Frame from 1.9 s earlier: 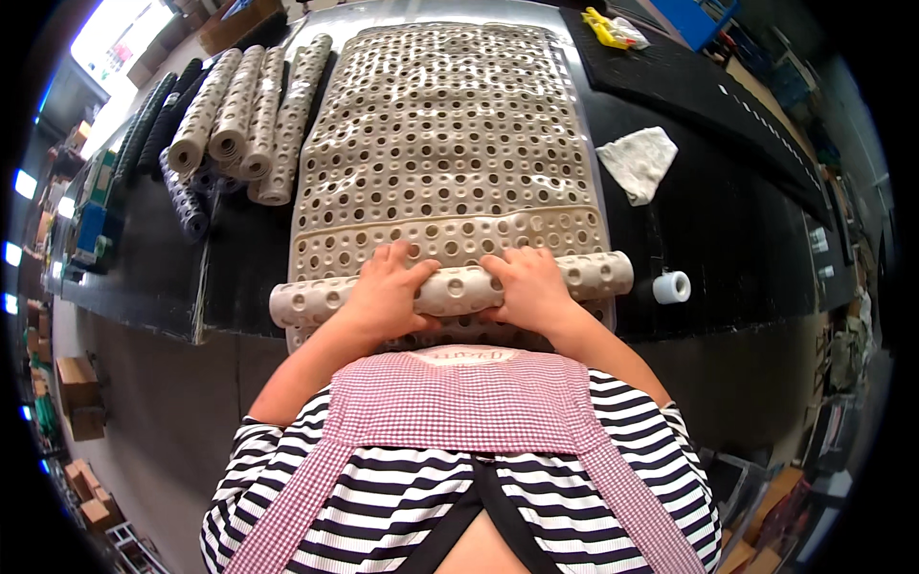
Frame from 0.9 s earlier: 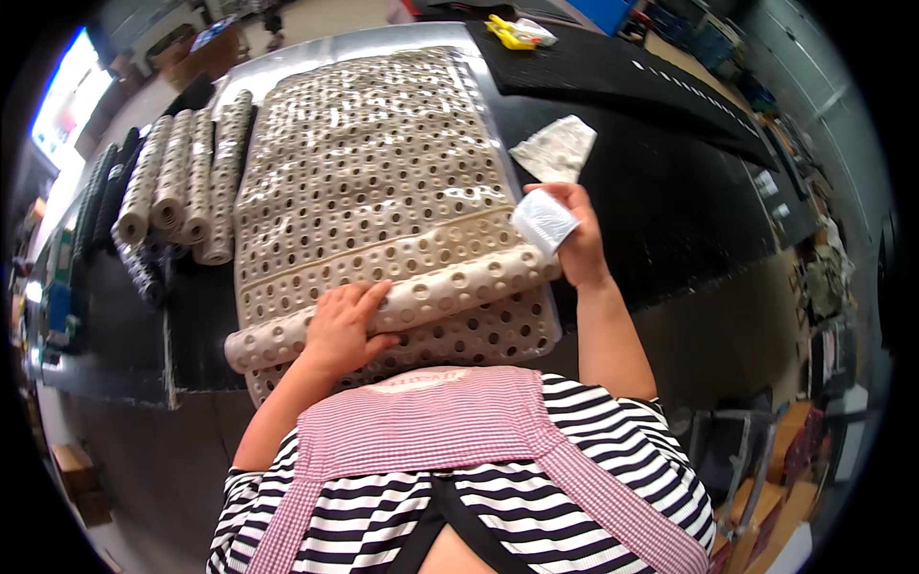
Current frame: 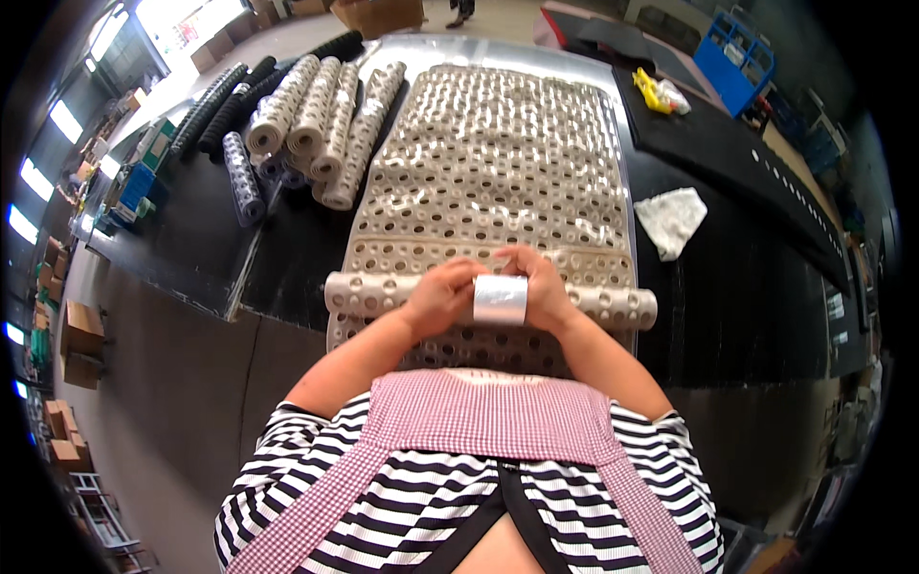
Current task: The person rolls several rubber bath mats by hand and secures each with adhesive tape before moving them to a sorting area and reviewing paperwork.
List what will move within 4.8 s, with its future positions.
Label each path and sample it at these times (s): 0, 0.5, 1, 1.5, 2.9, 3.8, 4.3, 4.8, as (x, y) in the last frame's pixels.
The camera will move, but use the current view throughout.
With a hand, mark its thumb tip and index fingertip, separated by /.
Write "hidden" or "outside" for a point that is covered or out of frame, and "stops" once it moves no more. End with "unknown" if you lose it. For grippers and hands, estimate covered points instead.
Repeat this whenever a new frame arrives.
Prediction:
beige perforated bath mat: (485, 298) (489, 305) (489, 322) (492, 274) (492, 277) (494, 184) (501, 250) (505, 182)
roll of clear tape: (500, 298) (502, 305) (499, 359) (506, 218) (511, 294) (512, 161) (509, 282) (520, 134)
left hand: (482, 292)/(489, 281) (505, 297)/(506, 287) (490, 296)/(491, 281) (464, 317)/(468, 273) (477, 282)/(474, 262) (487, 204)/(492, 159) (487, 240)/(477, 220) (488, 210)/(494, 174)
right hand: (496, 285)/(496, 257) (500, 286)/(512, 239) (491, 346)/(537, 272) (502, 212)/(495, 208) (504, 308)/(502, 275) (513, 162)/(506, 157) (506, 297)/(504, 262) (519, 137)/(513, 133)

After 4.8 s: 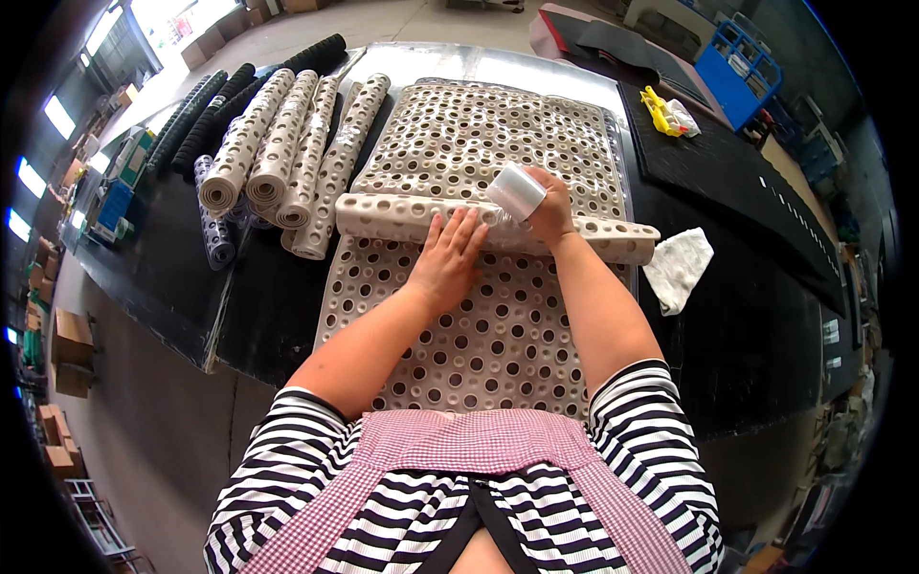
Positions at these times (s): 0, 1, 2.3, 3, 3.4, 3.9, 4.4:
beige perforated bath mat: (495, 230) (352, 215) (178, 239) (154, 286) (157, 301) (163, 289) (168, 292)
beige perforated bath mat: (481, 179) (481, 179) (481, 179) (481, 179) (481, 179) (481, 179) (480, 260)
roll of clear tape: (515, 191) (667, 370) (674, 370) (671, 379) stops
left hand: (475, 268)/(483, 228) (341, 265)/(302, 215) (264, 311)/(250, 291) (191, 325)/(167, 330) (188, 348)/(175, 342) (179, 368)/(156, 351) (341, 391)/(317, 359)
right hand: (513, 184)/(506, 178) (667, 365)/(660, 346) (682, 378)/(679, 380) (618, 395)/(646, 374) (618, 389)/(644, 369) (606, 387)/(636, 366) (593, 402)/(640, 389)

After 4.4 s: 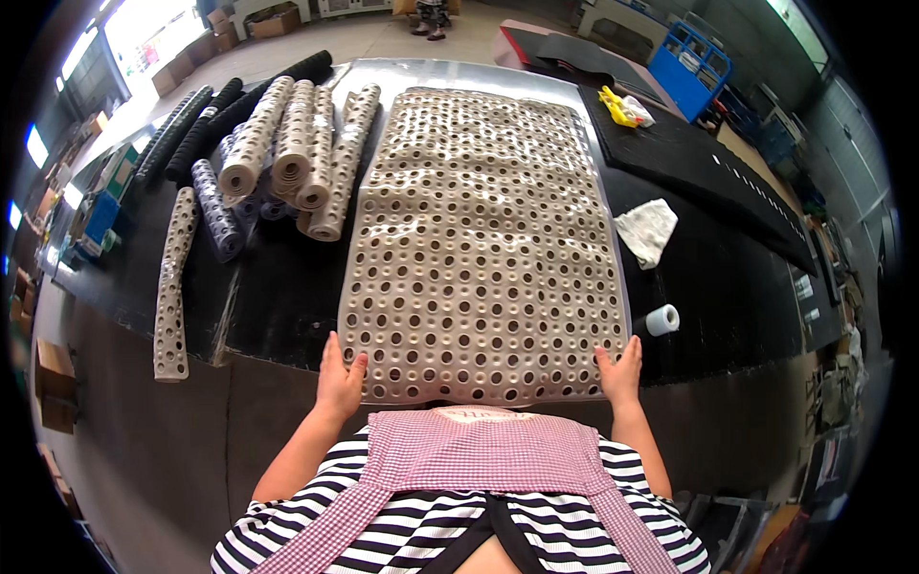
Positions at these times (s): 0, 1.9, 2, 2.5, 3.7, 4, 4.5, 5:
beige perforated bath mat: (485, 230) (498, 222) (496, 222) (498, 231) (493, 226) (494, 220) stops
left hand: (365, 361)/(336, 334) (336, 336)/(330, 318) (344, 331)/(340, 314) (438, 382)/(448, 354) (424, 338)/(445, 328) (426, 332)/(442, 328) (430, 317)/(426, 308) (430, 327)/(429, 318)
right hand: (598, 351)/(636, 336) (650, 329)/(634, 316) (642, 325)/(626, 311) (572, 377)/(571, 350) (571, 348)/(569, 331) (573, 345)/(570, 331) (561, 315)/(555, 303) (537, 302)/(533, 295)

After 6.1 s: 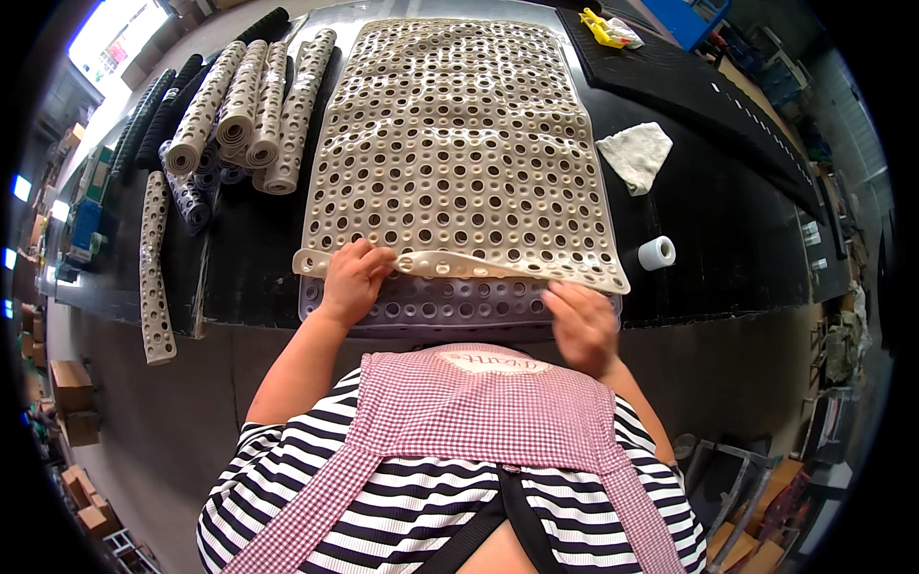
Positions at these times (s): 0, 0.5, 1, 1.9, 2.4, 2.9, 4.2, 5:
beige perforated bath mat: (459, 151) (452, 146) (456, 141) (453, 136) (452, 121) (441, 114) (450, 155) (445, 128)
left hand: (386, 270)/(391, 260) (387, 278)/(388, 267) (388, 247)/(368, 244) (387, 252)/(372, 245) (380, 201)/(372, 193) (418, 192)/(392, 151) (415, 253)/(398, 232) (436, 168)/(423, 144)
right hand: (571, 309)/(561, 291) (532, 281)/(532, 266) (532, 250)/(545, 235) (533, 252)/(558, 247) (547, 205)/(558, 200) (535, 206)/(551, 161) (548, 244)/(560, 235) (513, 185)/(525, 155)

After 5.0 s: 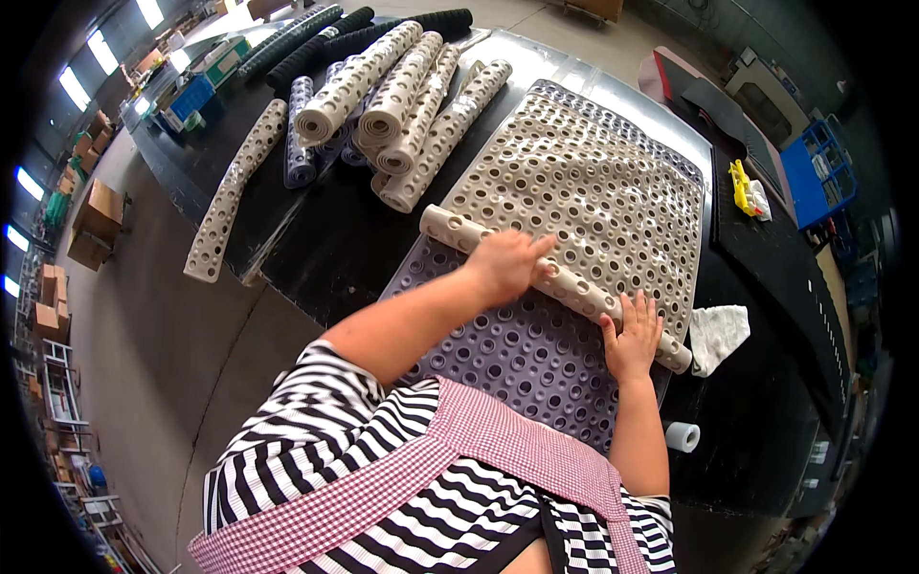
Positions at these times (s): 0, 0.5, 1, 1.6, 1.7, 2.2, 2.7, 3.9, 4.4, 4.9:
beige perforated bath mat: (574, 237) (581, 213) (635, 187) (545, 311) (551, 301) (577, 262) (595, 254) (556, 334) (547, 334) (545, 334)
roll of clear tape: (682, 436) (682, 436) (682, 436) (682, 436) (682, 436) (682, 436) (682, 436) (676, 430) (585, 332) (591, 331)
left hand: (549, 274)/(548, 243) (586, 220)/(578, 196) (583, 184)/(593, 166) (507, 360)/(533, 316) (524, 332)/(541, 298) (556, 304)/(580, 252) (568, 283)/(581, 242) (533, 358)/(557, 310) (534, 357)/(551, 305) (546, 356)/(568, 302)
right hand: (602, 320)/(627, 295) (606, 281)/(632, 250) (668, 226)/(676, 215) (566, 393)/(605, 355) (583, 367)/(613, 337) (597, 281)/(623, 263) (606, 304)/(626, 270) (691, 435)/(692, 430) (579, 318)/(575, 314) (590, 310)/(581, 311)

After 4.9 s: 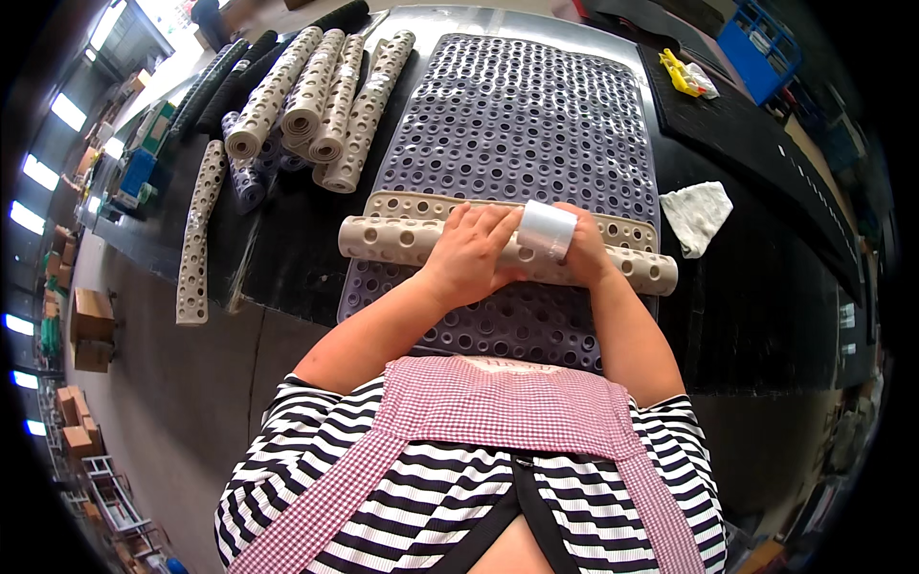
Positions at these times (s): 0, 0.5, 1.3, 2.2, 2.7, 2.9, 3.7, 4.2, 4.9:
beige perforated bath mat: (508, 251) (506, 250) (511, 249) (548, 255) (542, 252) (542, 251) (544, 260) (540, 257) (536, 250)
roll of clear tape: (547, 230) (532, 228) (550, 229) (544, 237) (537, 232) (537, 230) (545, 237) (535, 235) (507, 230)
left hand: (518, 273)/(518, 213) (523, 270)/(534, 198) (523, 243)/(528, 208) (516, 252)/(537, 210) (513, 239)/(521, 195) (512, 236)/(523, 192) (516, 248)/(528, 201) (510, 250)/(518, 200) (496, 246)/(496, 196)
right hand: (548, 217)/(539, 221) (538, 221)/(534, 227) (455, 251)/(479, 183) (731, 271)/(692, 224) (737, 467)/(776, 453) (745, 518)/(768, 500) (580, 425)/(581, 420) (606, 459)/(599, 456) (680, 248)/(680, 243)

